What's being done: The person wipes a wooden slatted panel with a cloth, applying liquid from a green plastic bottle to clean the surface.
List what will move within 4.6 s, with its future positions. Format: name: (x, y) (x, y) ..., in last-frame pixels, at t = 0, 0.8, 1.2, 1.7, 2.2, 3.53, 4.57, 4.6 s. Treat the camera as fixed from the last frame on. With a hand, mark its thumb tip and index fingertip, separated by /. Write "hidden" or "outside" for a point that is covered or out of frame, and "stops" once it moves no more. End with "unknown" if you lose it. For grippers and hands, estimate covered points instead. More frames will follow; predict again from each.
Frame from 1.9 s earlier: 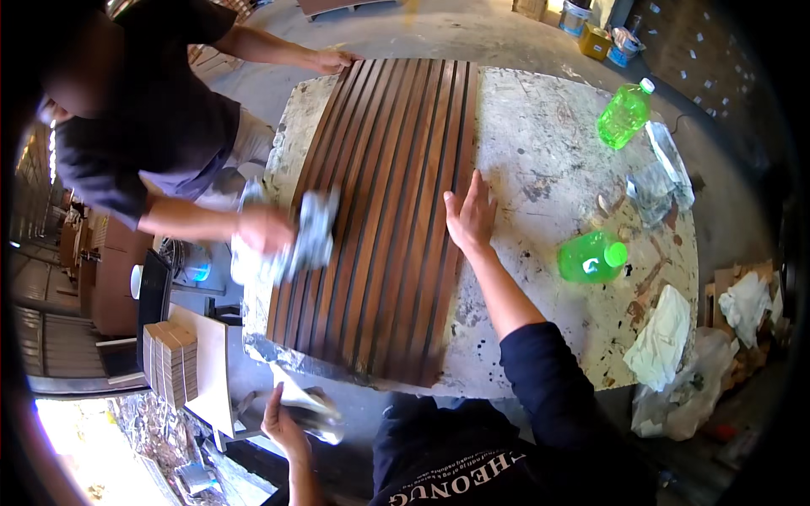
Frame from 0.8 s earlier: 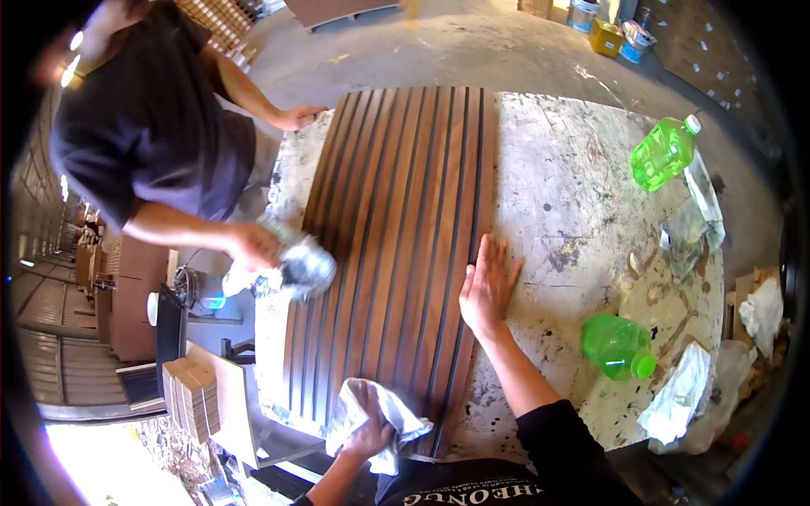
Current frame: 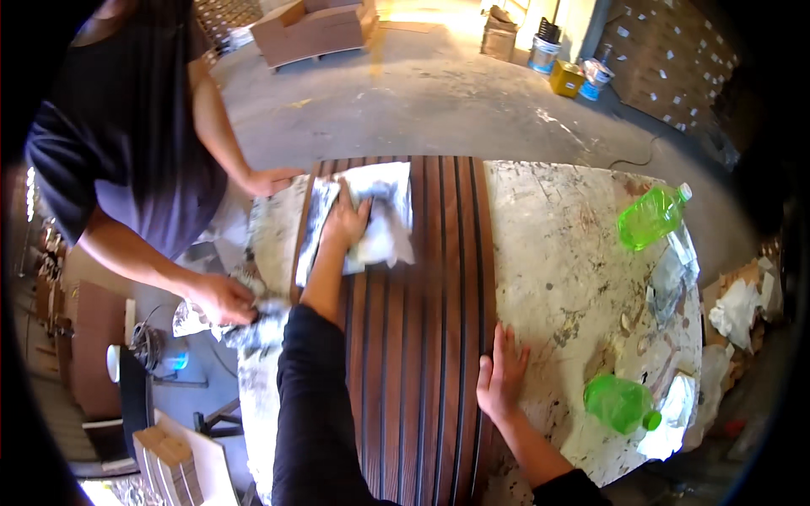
stained white cloth: (363, 218) (346, 264) (330, 239) (334, 501) (336, 286) (356, 452) (366, 447) (366, 465)
left hand: (368, 199)/(337, 177) (346, 245)/(322, 212) (341, 218)/(321, 190) (345, 504)/(309, 482) (358, 271)/(335, 229) (381, 444)/(351, 402) (386, 430)/(348, 395) (387, 454)/(351, 422)
right hand: (486, 358)/(503, 326) (488, 363)/(504, 332) (492, 355)/(507, 323) (480, 333)/(495, 303) (490, 361)/(507, 329) (483, 343)/(499, 312) (484, 327)/(504, 297) (485, 325)/(505, 295)

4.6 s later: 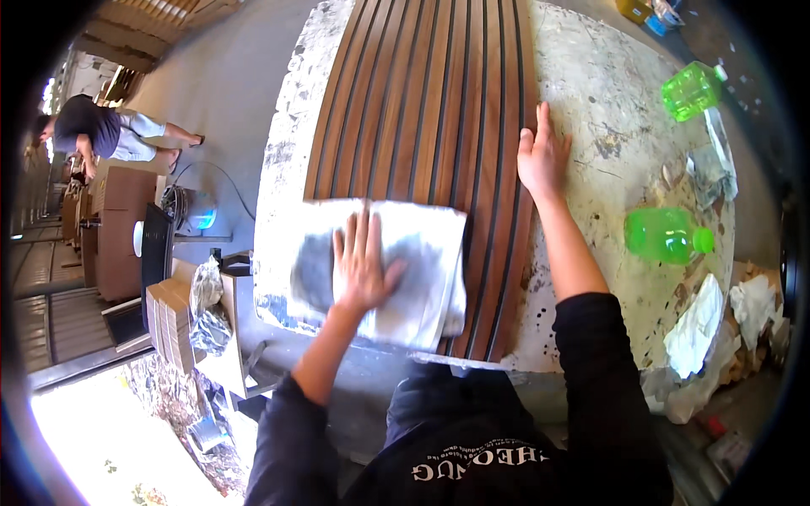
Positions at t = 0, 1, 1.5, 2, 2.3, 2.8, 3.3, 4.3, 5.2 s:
stained white cloth: (378, 272) (431, 15) (415, 218) (420, 273) (439, 109) (447, 88) (435, 343) (478, 61) (333, 407)
left hand: (405, 260)/(371, 214) (461, 1)/outside (457, 210)/(430, 157) (450, 265)/(437, 214) (474, 93)/(459, 59) (476, 70)/(455, 38) (452, 351)/(439, 311) (494, 46)/(486, 24) (264, 441)/(273, 416)
right hand: (525, 131)/(547, 103) (522, 170)/(544, 138) (521, 131)/(543, 105) (512, 142)/(532, 115) (518, 161)/(539, 128) (516, 156)/(538, 122) (507, 143)/(521, 114) (499, 164)/(529, 128) (510, 267)/(517, 235)

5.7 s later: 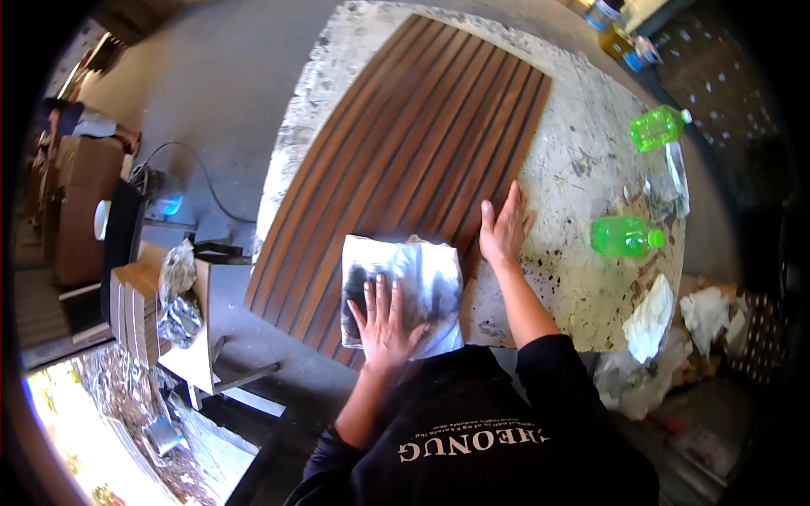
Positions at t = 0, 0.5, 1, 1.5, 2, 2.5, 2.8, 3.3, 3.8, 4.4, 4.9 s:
stained white cloth: (401, 295) (466, 134) (449, 225) (491, 53) (450, 216) (505, 47) (467, 196) (473, 223) (410, 342) (441, 99) (425, 111)
left hand: (431, 324)/(394, 282) (474, 148)/(480, 120) (457, 251)/(455, 213) (500, 66)/(503, 44) (459, 241)/(464, 207) (512, 49)/(511, 29) (472, 231)/(485, 195) (490, 240)/(492, 207) (413, 360)/(412, 332) (467, 107)/(459, 75) (439, 122)/(435, 93)
right hand: (485, 200)/(517, 183) (514, 119)/(530, 91) (509, 106)/(520, 93) (509, 119)/(516, 104) (542, 112)/(545, 102) (550, 125)/(557, 112) (539, 107)/(554, 99) (501, 132)/(520, 116) (493, 151)/(515, 130) (490, 134)/(517, 116) (472, 114)/(508, 99)

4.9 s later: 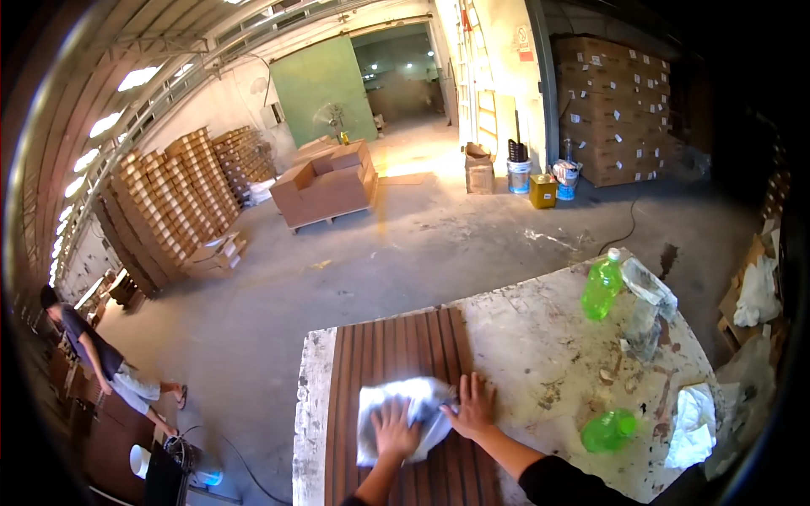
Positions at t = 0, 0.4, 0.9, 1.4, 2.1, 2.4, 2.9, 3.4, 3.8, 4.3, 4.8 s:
stained white cloth: (404, 419) outside (386, 365) outside (361, 346) (362, 470) outside (358, 350) outside (382, 488) (371, 342)
left hand: (419, 423)/(407, 399) outside (392, 366)/(374, 347) outside/(352, 495) (362, 347)/(344, 331) (360, 478)/(340, 455) outside (360, 350)/(345, 334) outside (386, 498)/(366, 475) (374, 342)/(363, 327)
right hand: (442, 407)/(466, 376) (423, 423)/(449, 382) (446, 435)/(473, 396) (447, 422)/(471, 385) (457, 428)/(483, 391) (446, 416)/(467, 381) (454, 417)/(472, 380) (453, 430)/(474, 390) (432, 417)/(456, 383) (435, 422)/(460, 388) (453, 429)/(476, 394)

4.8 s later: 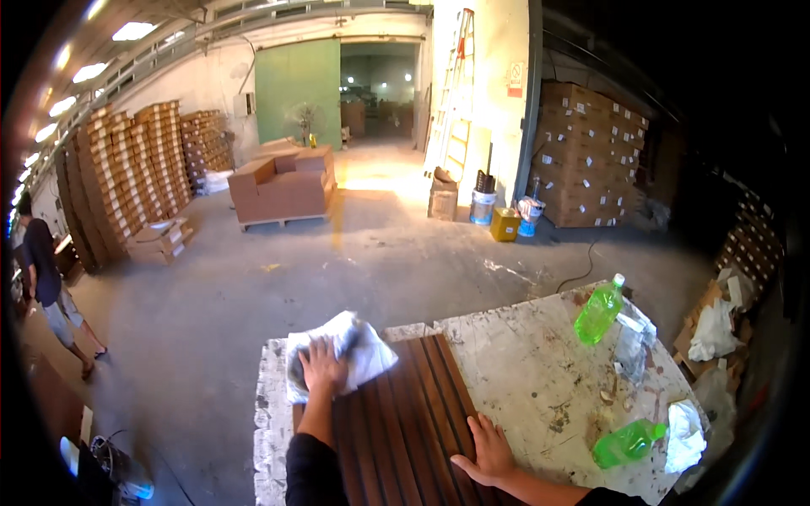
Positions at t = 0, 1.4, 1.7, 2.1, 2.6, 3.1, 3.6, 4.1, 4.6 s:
stained white cloth: (339, 357) (361, 344) (380, 443) outside (358, 376) (342, 360) (338, 356) (299, 368) (355, 379)
left hand: (343, 357)/(329, 338) (369, 342)/(353, 323) (393, 453)/(379, 425) outside (373, 381)/(354, 356) (333, 364)/(320, 347) (333, 359)/(324, 342) (344, 379)/(335, 363) (368, 407)/(355, 384)
right hand: (454, 459)/(475, 419) (465, 447)/(484, 414) (463, 420)/(474, 397) (438, 414)/(445, 392) (452, 453)/(464, 422) (461, 452)/(477, 419) (457, 453)/(475, 418) stops

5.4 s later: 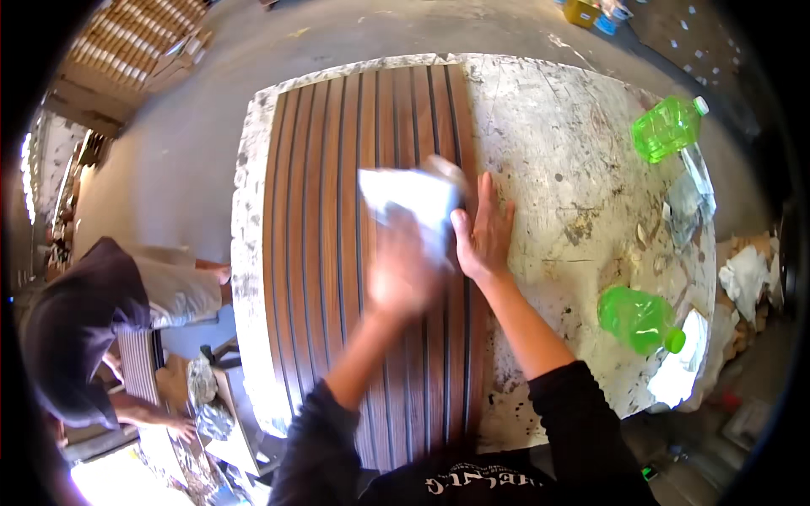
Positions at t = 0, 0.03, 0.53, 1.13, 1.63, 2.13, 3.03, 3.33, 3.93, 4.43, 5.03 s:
stained white cloth: (413, 213) (437, 239) (432, 274) (279, 301) (436, 319) (452, 409) (448, 428) (331, 432) (440, 417) (435, 412) (420, 418)
left hand: (393, 257)/(376, 224) (434, 291)/(421, 253) (420, 306)/(404, 271) (347, 328)/(331, 317) (457, 368)/(434, 341) (464, 432)/(439, 411) (476, 442)/(449, 425) (374, 426)/(339, 429) (484, 422)/(447, 413) (473, 408)/(441, 407) (462, 414)/(424, 409)
right hand: (450, 213)/(491, 175) (454, 211)/(493, 173) (457, 158)/(473, 128) (447, 153)/(456, 123) (461, 140)/(477, 110) (438, 128)/(453, 90) (343, 372)/(308, 350) (340, 372)/(304, 354) (345, 375)/(308, 352) (352, 360)/(317, 338) (344, 368)/(310, 347)

